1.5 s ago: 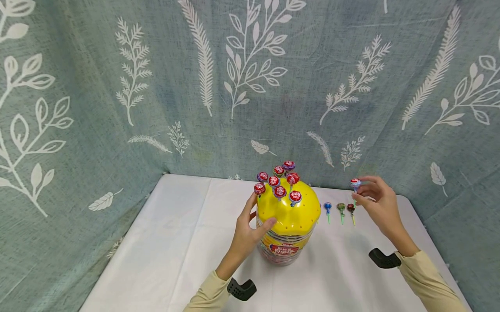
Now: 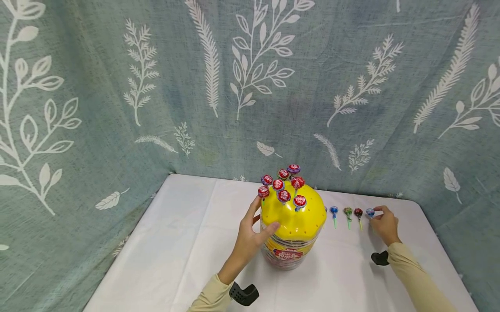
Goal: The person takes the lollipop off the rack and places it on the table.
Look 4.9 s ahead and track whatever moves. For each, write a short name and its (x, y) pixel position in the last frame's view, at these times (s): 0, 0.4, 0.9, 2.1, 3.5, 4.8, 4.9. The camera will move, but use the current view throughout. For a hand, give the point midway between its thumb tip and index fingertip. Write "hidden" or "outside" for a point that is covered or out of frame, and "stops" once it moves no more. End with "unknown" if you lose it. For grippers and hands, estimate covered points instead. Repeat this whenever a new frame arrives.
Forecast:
light blue lollipop with yellow stick: (300, 202) (300, 202) (300, 202) (300, 202) (300, 202) (329, 189) (333, 190)
right hand: (363, 215) (365, 216) (366, 209) (348, 188) (292, 202) (319, 194) (323, 194)

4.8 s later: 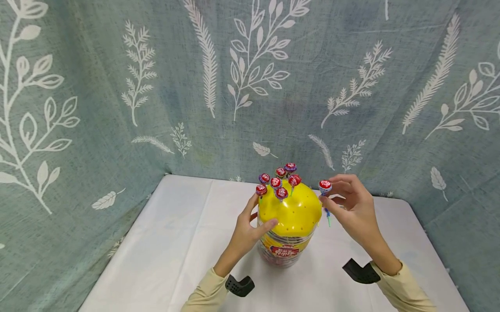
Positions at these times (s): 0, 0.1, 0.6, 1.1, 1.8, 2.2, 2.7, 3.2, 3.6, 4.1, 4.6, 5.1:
light blue lollipop with yellow stick: (325, 186) (329, 187) (344, 188) (359, 191) (374, 196) (377, 201) (377, 205) (378, 210) (376, 214) (372, 215) stops
right hand: (316, 190) (319, 190) (335, 193) (350, 195) (364, 199) (369, 202) (367, 206) (370, 212) (370, 216) (367, 218) (367, 200) (354, 188)

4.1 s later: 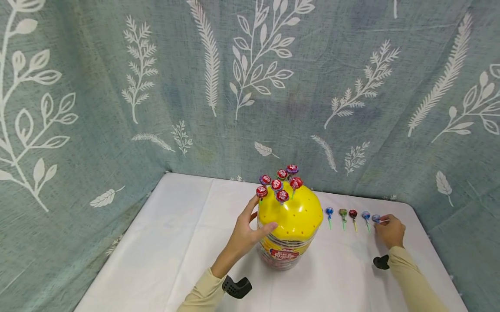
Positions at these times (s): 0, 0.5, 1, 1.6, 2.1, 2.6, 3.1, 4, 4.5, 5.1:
red lollipop with green stick: (296, 184) (296, 184) (296, 184) (296, 184) (296, 184) (296, 184) (296, 184) (302, 177) (316, 176) (331, 183)
right hand: (370, 221) (370, 204) (357, 191) (341, 187) (324, 188) (307, 188) (290, 184) (291, 179) (306, 181) (321, 188)

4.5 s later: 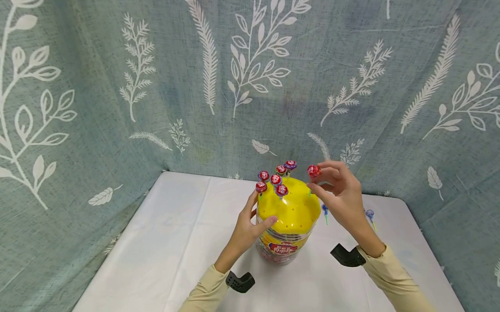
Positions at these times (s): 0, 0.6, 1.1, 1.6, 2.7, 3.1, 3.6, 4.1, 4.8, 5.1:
red lollipop with green stick: (314, 172) (328, 178) (333, 189) (331, 202) (322, 219) (320, 225) (317, 231) stops
right hand: (304, 176) (318, 183) (323, 193) (319, 205) (311, 222) (309, 227) (307, 233) (307, 233) (315, 210) (317, 199)

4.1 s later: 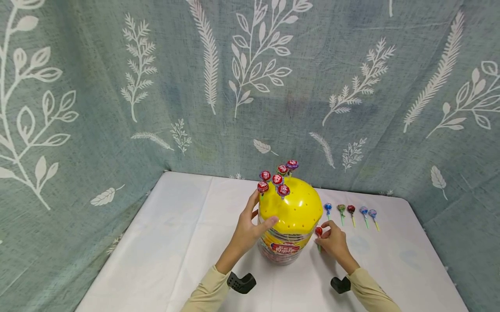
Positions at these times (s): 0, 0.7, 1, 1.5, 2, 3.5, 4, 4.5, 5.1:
purple lollipop with yellow stick: (292, 165) (292, 165) (292, 165) (292, 165) (292, 165) (310, 162) (327, 174) (338, 187) (342, 207)
right hand: (308, 233) (317, 210) (319, 199) (313, 185) (296, 170) (300, 166) (316, 179) (327, 191) (331, 209)

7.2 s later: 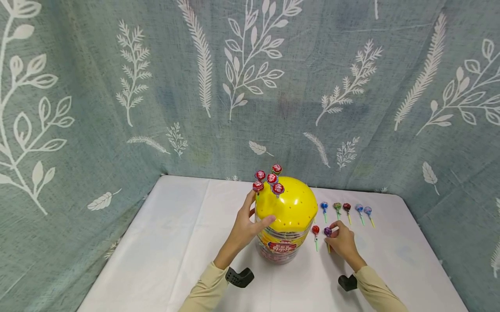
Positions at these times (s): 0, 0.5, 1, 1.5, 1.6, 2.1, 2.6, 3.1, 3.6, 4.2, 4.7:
purple lollipop with red top: (278, 189) (278, 189) (278, 189) (278, 189) (278, 189) (278, 189) (278, 189) (279, 189) (278, 189) (295, 181) (314, 183)
right hand: (318, 233) (322, 225) (321, 207) (315, 195) (313, 194) (297, 193) (281, 193) (270, 192) (268, 190) (285, 184) (304, 187)

